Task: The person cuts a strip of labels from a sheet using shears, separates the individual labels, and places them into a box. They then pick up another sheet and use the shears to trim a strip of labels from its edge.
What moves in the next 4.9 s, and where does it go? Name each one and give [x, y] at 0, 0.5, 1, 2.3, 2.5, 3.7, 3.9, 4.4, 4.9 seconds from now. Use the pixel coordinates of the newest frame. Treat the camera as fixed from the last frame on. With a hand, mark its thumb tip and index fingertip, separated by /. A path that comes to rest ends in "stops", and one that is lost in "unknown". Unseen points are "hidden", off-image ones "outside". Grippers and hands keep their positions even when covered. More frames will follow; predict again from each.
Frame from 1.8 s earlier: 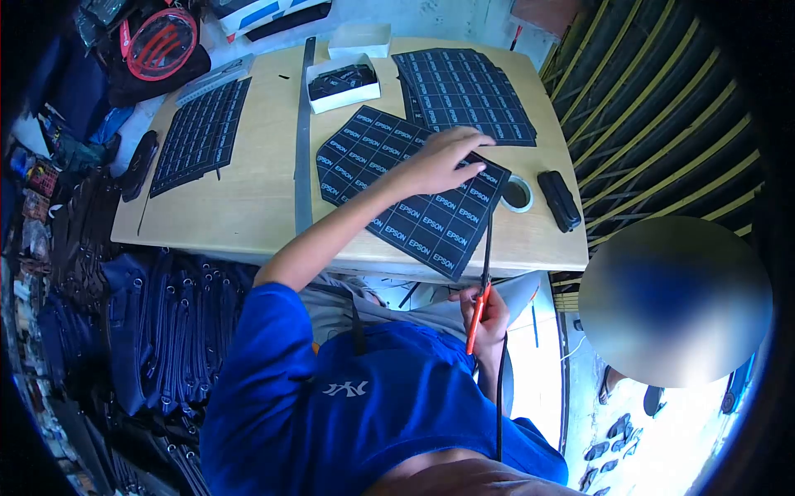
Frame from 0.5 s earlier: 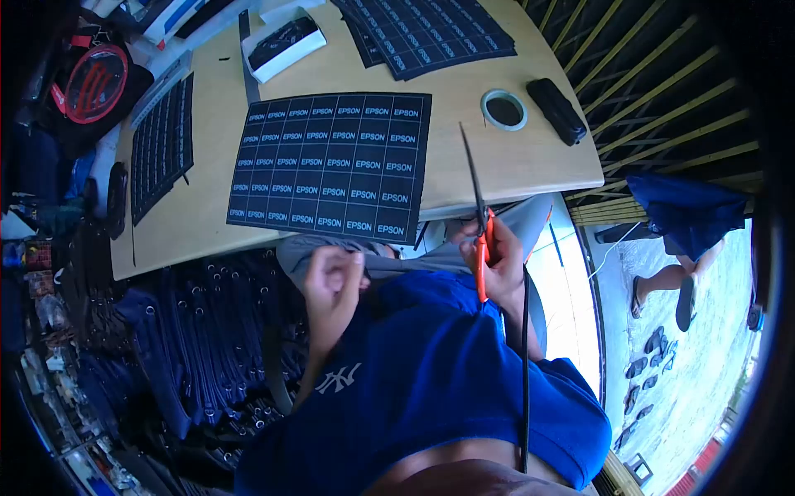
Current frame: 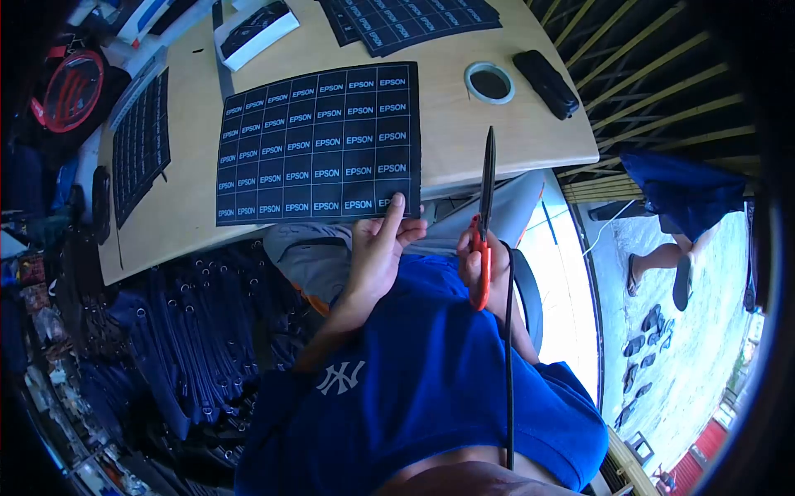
black EPSON label sheet: [318, 144] [332, 143] [353, 154] [357, 165] stops
orange-handled shears: [483, 223] [496, 233] [484, 268] [476, 262] [475, 264] [471, 261] stops
left hand: [395, 197]/[411, 205] [400, 201]/[404, 230] [433, 198]/[441, 202] [448, 217]/[451, 212] unknown
right hand: [465, 253]/[462, 249] [481, 254]/[479, 260] [481, 299]/[478, 291] [484, 277]/[464, 293] [476, 278]/[466, 296] [483, 288]/[463, 290] [478, 282]/[462, 289] [473, 265]/[461, 295] [466, 274]/[464, 290]

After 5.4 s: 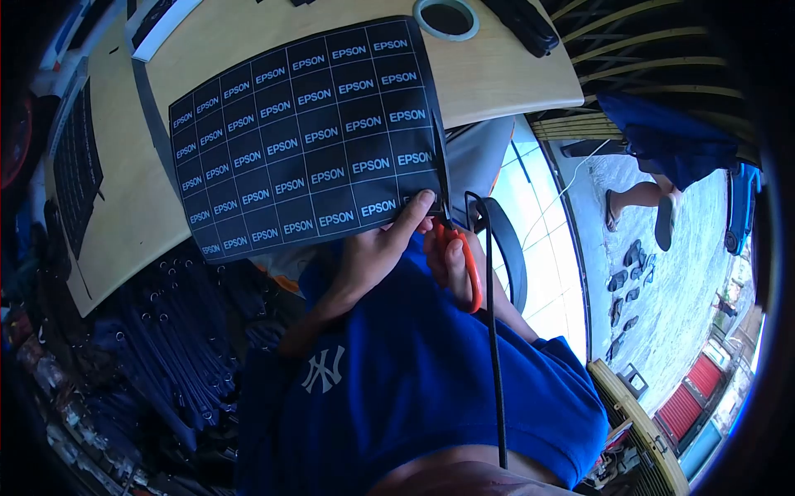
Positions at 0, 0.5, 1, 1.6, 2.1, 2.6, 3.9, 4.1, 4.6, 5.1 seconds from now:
black EPSON label sheet: [306, 144] [311, 143] [313, 141] [329, 146] [330, 152] [328, 151] [329, 165] [335, 171] [337, 183] [334, 184]
orange-handled shears: [447, 221] [449, 219] [452, 216] [462, 210] [465, 210] [463, 206] [467, 194] [472, 189] [472, 186] [472, 182]
left hand: [426, 200]/[425, 198] [430, 209]/[430, 201] [424, 202]/[422, 197] [429, 208]/[421, 190] [436, 212]/[425, 193] [429, 213]/[424, 195] [433, 232]/[420, 212] [430, 240]/[423, 221] [423, 259]/[421, 229] [418, 268]/[414, 220]
right hand: [453, 243]/[431, 252] [457, 230]/[433, 254] [457, 224]/[439, 257] [460, 218]/[441, 245] [461, 216]/[444, 258] [471, 215]/[448, 251] [472, 199]/[454, 238] [480, 201]/[456, 227] [466, 190]/[456, 228] [476, 190]/[458, 228]

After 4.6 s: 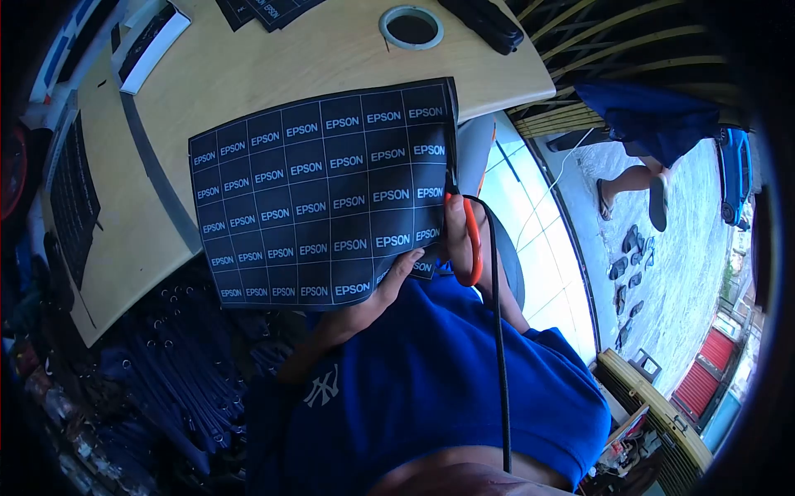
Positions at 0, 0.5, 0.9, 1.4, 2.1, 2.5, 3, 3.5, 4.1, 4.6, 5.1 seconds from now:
black EPSON label sheet: [323, 198] [320, 200] [322, 204] [323, 204] [280, 171] [263, 157] [255, 157] [264, 154] [272, 167] stops
orange-handled shears: [452, 188] [451, 184] [458, 186] [457, 179] [436, 176] [425, 169] [389, 191] [448, 210] [440, 249] stops
left hand: [413, 265]/[408, 236] [408, 274]/[399, 228] [407, 277]/[397, 240] [404, 285]/[386, 240] [289, 271]/[287, 230] [326, 309]/[341, 265] [346, 234]/[347, 221] [376, 208]/[377, 206] [387, 206]/[383, 196] stops
right hand: [446, 193]/[442, 231] [454, 191]/[443, 231] [455, 193]/[443, 223] [462, 181]/[443, 227] [404, 204]/[422, 217] [388, 197]/[393, 196] [367, 213]/[377, 206] [434, 245]/[429, 237] [456, 281]/[438, 277] [452, 278]/[430, 273] [455, 280]/[430, 274]

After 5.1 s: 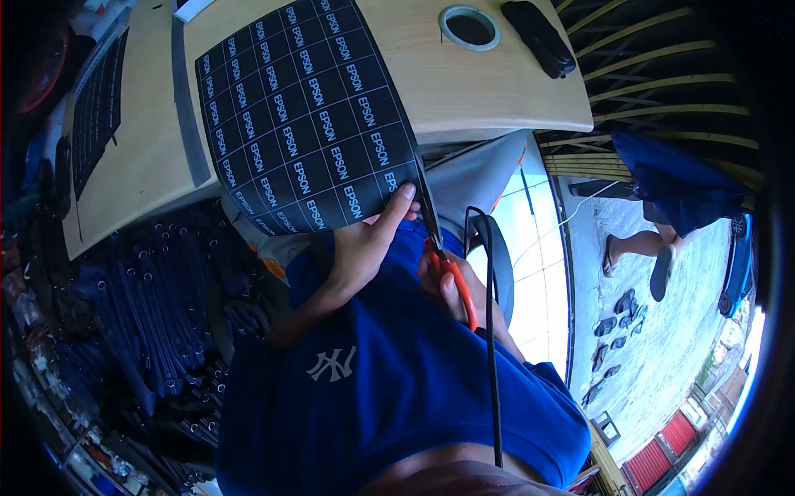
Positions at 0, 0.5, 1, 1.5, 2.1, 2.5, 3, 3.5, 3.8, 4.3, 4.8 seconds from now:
black EPSON label sheet: [303, 122] [304, 124] [303, 122] [300, 120] [308, 121] [308, 120] [310, 119] [320, 121] [326, 120] [331, 117] [340, 120]
orange-handled shears: [437, 246] [436, 248] [436, 250] [435, 251] [433, 244] [431, 239] [432, 235] [433, 231] [436, 226] [437, 225] [446, 218]
left hand: [407, 193]/[403, 181] [409, 197]/[405, 185] [410, 197]/[406, 185] [409, 194]/[405, 186] [414, 203]/[411, 198] [414, 203]/[412, 199] [416, 202]/[416, 199] [416, 212]/[416, 205] [422, 217]/[421, 216] [422, 215]/[418, 204] [431, 232]/[428, 214]
right hand: [450, 281]/[425, 272] [449, 283]/[425, 274] [444, 273]/[428, 286] [434, 270]/[434, 288] [443, 280]/[421, 270] [437, 270]/[425, 270] unknown

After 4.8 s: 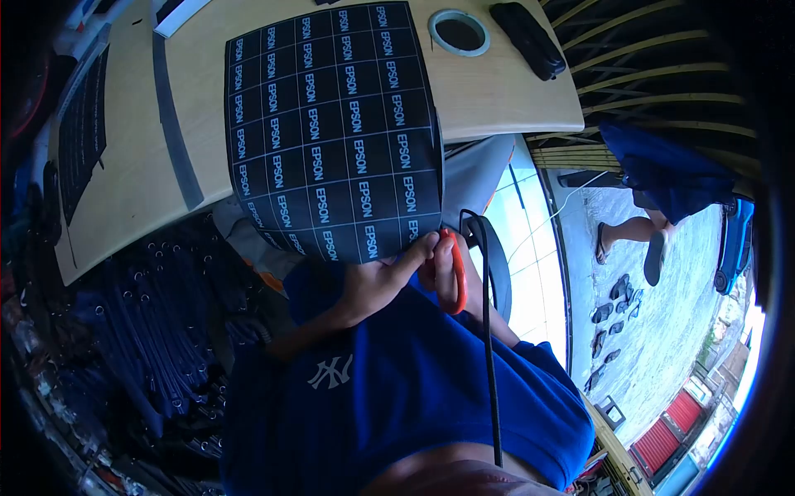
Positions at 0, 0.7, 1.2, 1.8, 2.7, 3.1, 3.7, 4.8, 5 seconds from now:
black EPSON label sheet: [333, 134] [330, 139] [342, 145] [340, 146] [345, 154] [342, 156] [347, 165] [353, 162] [355, 170]
orange-handled shears: [445, 227] [443, 222] [450, 213] [448, 208] [453, 199] [451, 197] [456, 193] [459, 185] [461, 188]
left hand: [431, 242]/[427, 224] [427, 244]/[421, 221] [437, 259]/[427, 227] [435, 261]/[431, 231] [431, 281]/[439, 250] [430, 279]/[431, 255] [415, 289]/[419, 259] [416, 75]/[392, 51] [420, 64]/[394, 51]
right hand: [442, 241]/[420, 257] [433, 230]/[422, 252] [450, 216]/[437, 247] [452, 210]/[438, 258] [446, 203]/[438, 223] [439, 202]/[437, 222] [448, 198]/[438, 220] [440, 197]/[433, 206] [466, 217]/[440, 208]

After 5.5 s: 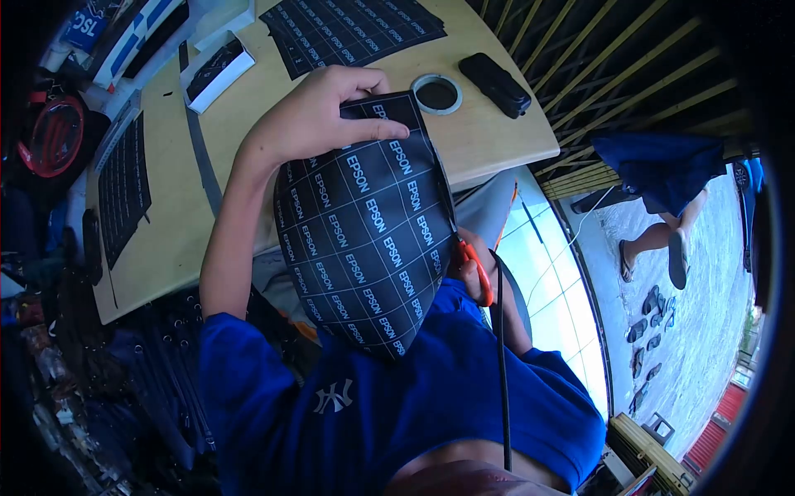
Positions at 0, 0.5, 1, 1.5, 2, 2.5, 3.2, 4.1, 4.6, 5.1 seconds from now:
black EPSON label sheet: [365, 223] [368, 224] [366, 220] [364, 220] [370, 224] [368, 223] [354, 218] [351, 223] stops
orange-handled shears: [458, 236] [454, 231] [453, 234] [460, 236] [456, 227] [454, 224] [450, 220] [452, 210] [450, 209] [458, 217]
left hand: [391, 135]/[375, 121] [400, 141]/[380, 124] [406, 135]/[393, 121] [409, 135]/[399, 121] [409, 145]/[404, 124] [408, 144]/[403, 123] [408, 130]/[396, 120] [416, 143]/[405, 133] [419, 137]/[396, 140] [414, 140]/[404, 135]
right hand: [468, 269]/[431, 231] [466, 262]/[442, 254] [451, 254]/[452, 263] [469, 265]/[435, 245] [463, 262]/[437, 244] [456, 253]/[446, 249] [441, 242]/[442, 245] [449, 240]/[439, 239] [445, 234]/[443, 241] [452, 247]/[426, 222]

